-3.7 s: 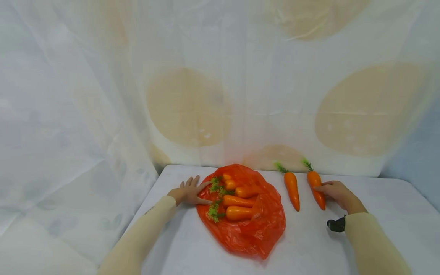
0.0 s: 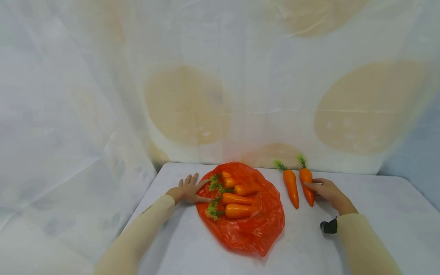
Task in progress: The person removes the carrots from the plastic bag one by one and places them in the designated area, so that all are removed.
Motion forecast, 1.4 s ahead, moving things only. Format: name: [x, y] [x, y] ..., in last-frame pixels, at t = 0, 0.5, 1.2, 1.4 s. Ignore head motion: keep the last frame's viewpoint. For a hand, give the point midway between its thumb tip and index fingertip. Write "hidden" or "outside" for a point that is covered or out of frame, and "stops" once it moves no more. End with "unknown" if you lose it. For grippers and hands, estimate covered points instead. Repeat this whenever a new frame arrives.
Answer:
right hand: [310, 183] [316, 177] [311, 166] [304, 167]

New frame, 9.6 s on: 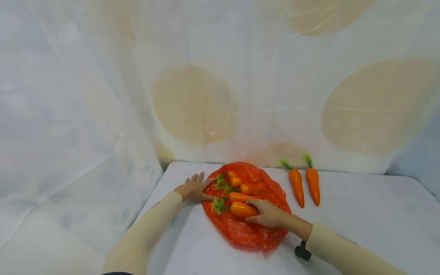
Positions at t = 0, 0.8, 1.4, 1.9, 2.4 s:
orange toy carrot with green top: [244, 211] [244, 200] [250, 203] [262, 198] [267, 203]
right hand: [244, 215] [244, 206] [251, 211] [261, 204] [267, 209]

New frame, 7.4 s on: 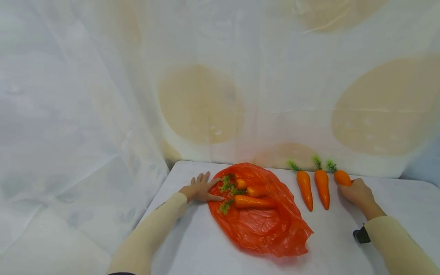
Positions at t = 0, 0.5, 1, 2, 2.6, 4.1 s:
right hand: [348, 186] [348, 186] [347, 186] [355, 178] [337, 175] [300, 180]

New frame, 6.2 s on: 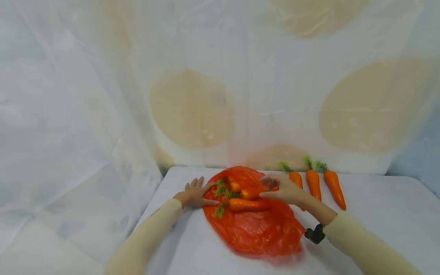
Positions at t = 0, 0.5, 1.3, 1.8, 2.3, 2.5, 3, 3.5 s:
right hand: [261, 190] [256, 193] [248, 200] [243, 203] [243, 210] stops

